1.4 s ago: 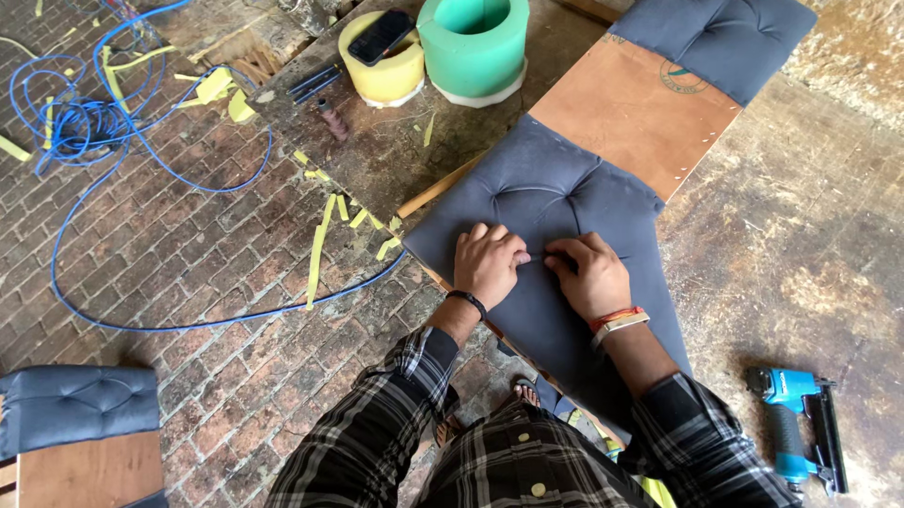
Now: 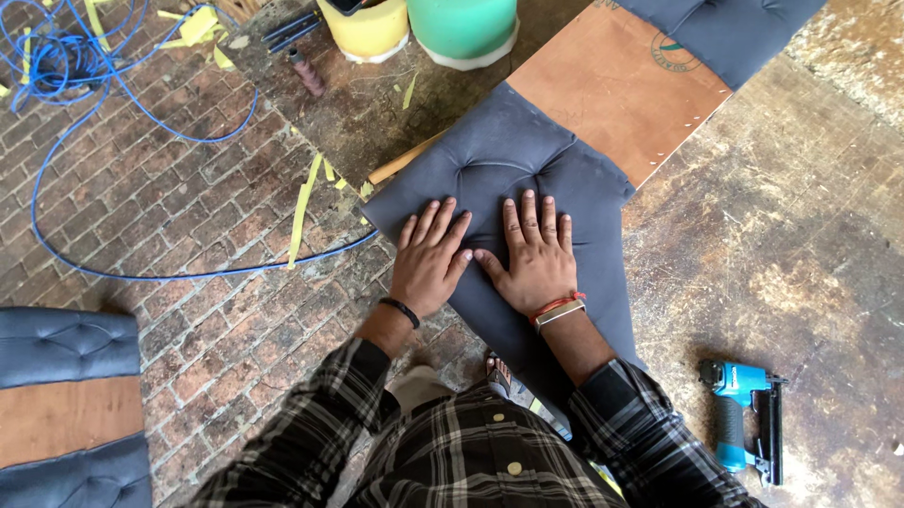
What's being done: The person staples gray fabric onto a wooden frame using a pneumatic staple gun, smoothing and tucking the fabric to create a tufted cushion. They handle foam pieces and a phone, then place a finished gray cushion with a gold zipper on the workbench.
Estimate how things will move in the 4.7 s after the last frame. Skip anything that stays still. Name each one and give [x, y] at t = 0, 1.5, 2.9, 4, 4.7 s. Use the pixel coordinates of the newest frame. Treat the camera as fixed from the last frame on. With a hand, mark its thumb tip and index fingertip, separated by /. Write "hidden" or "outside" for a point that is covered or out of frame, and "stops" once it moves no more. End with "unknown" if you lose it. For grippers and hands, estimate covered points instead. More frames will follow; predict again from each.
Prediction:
wooden sofa arm frame with gray tufted upholstery: [576, 138] [586, 173] [582, 127] [574, 132] [574, 127]
left hand: [469, 249]/[465, 210] [571, 245]/[588, 204] [481, 208]/[465, 155] [459, 194]/[446, 148] [445, 185]/[421, 174]
right hand: [478, 251]/[514, 197] [531, 282]/[607, 270] [522, 231]/[565, 183] [451, 198]/[474, 157] [450, 190]/[463, 158]

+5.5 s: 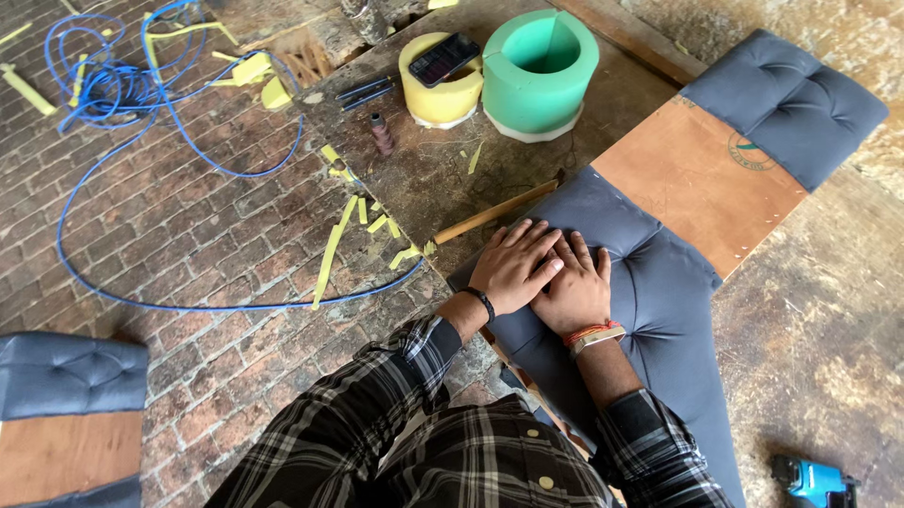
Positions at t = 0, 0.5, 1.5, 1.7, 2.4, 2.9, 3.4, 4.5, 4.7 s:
wooden sofa arm frame with gray tufted upholstery: [661, 219] [667, 228] [656, 235] [659, 229] [669, 244] [697, 271] [700, 270] [687, 262] [684, 258]
blue pneumatic staple gun: [816, 485] [816, 485] [816, 485] [816, 485] [816, 485] outside outside outside outside
left hand: [559, 263]/[556, 229] [563, 287]/[565, 244] [511, 246]/[488, 232] [525, 274]/[500, 232] [547, 408]/[549, 350] outside/[674, 476] outside [690, 452]/[693, 397] [609, 357]/[602, 301]
right hand: [531, 277]/[545, 239] [547, 283]/[557, 249] [662, 405]/[704, 380] [657, 395]/[709, 362] [631, 460]/[674, 421] outside outside outside outside

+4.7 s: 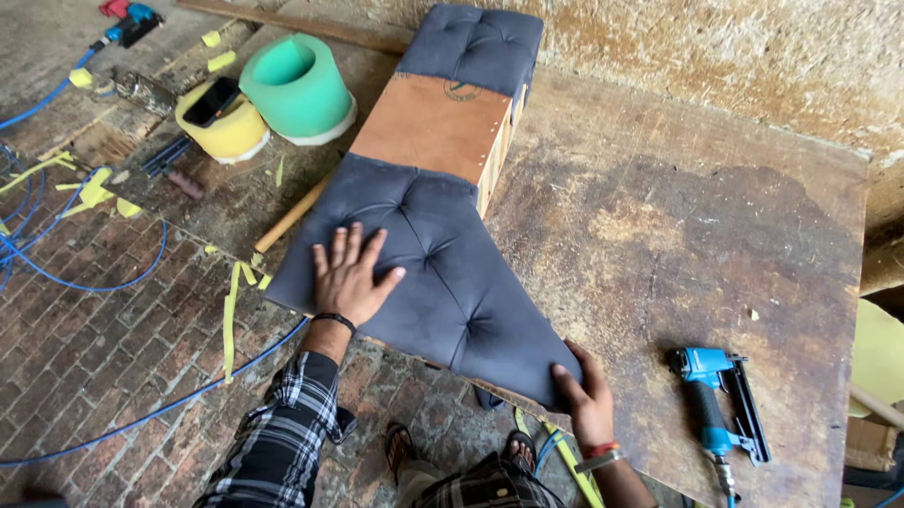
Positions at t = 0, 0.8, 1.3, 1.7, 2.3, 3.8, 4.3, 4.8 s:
wooden sofa arm frame with gray tufted upholstery: [415, 169] [456, 198] [488, 187] [531, 199] [536, 199] [504, 277] [414, 255] hidden
left hand: [398, 270]/[376, 230] [383, 299]/[364, 310] [454, 308]/[447, 310] [523, 328]/[512, 324] [463, 284]/[456, 278] [367, 287]/[366, 280] [186, 407]/[180, 396] outside
right hand: [562, 369]/[570, 344] [729, 369]/[695, 345] [873, 259]/[815, 256] [768, 331]/[784, 325] [708, 391]/[735, 372] [635, 328]/[678, 302] [299, 357]/[291, 348] [72, 411]/[66, 407]

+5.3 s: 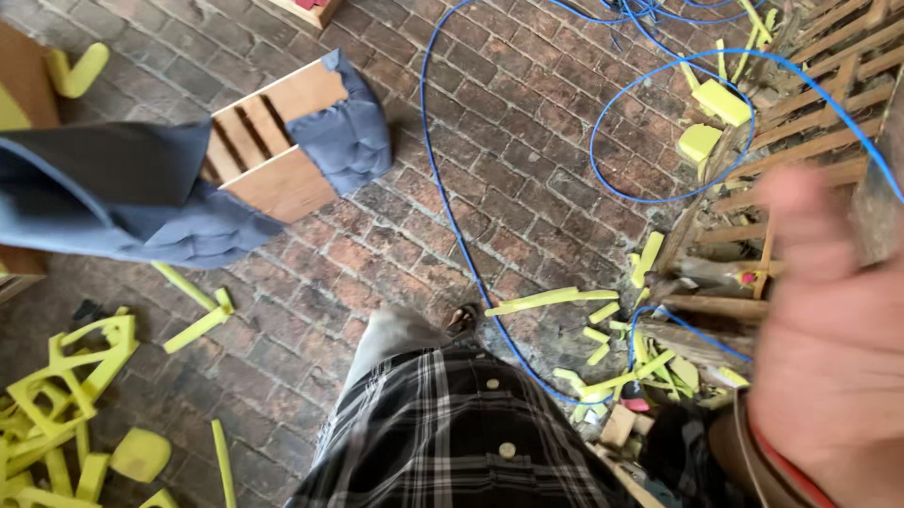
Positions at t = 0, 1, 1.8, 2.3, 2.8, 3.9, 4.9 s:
right hand: [745, 316]/[788, 220] outside outside outside outside outside outside

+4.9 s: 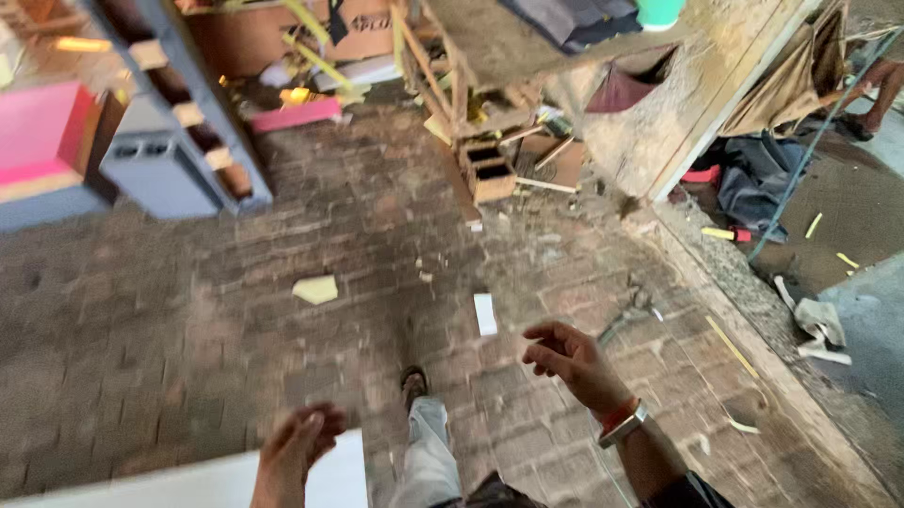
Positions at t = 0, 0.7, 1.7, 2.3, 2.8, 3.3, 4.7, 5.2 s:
gray cushion cover with gold zipper strip: [572, 20] [572, 20] [562, 26] [560, 27] [553, 46] [523, 82] outside outside
left hand: [313, 416]/[328, 412] [428, 115]/[436, 123] [504, 23]/[508, 24] [500, 27]/[498, 10] [517, 24]/[503, 45] [490, 42]/[479, 58] outside outside
right hand: [537, 346]/[531, 336] [546, 156]/[538, 164] [579, 63]/[600, 87] [577, 71]/[610, 100] [596, 98]/[597, 126] [549, 178]/[548, 187] outside outside

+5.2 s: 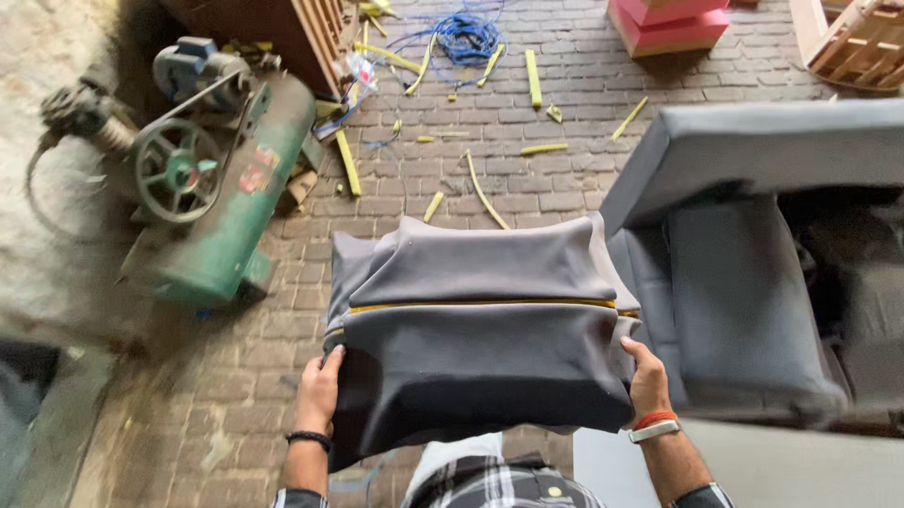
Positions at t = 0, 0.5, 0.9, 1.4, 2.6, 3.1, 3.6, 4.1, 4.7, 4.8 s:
gray cushion cover with gold zipper strip: [483, 332] [508, 133] [524, 28] outside outside outside outside outside outside outside
left hand: [338, 348]/[341, 357] [398, 137]/[393, 155] [433, 30]/[426, 50] outside outside outside outside outside outside outside
right hand: [628, 341]/[605, 338] [617, 136]/[601, 142] [615, 32]/[603, 38] outside outside outside outside outside outside outside

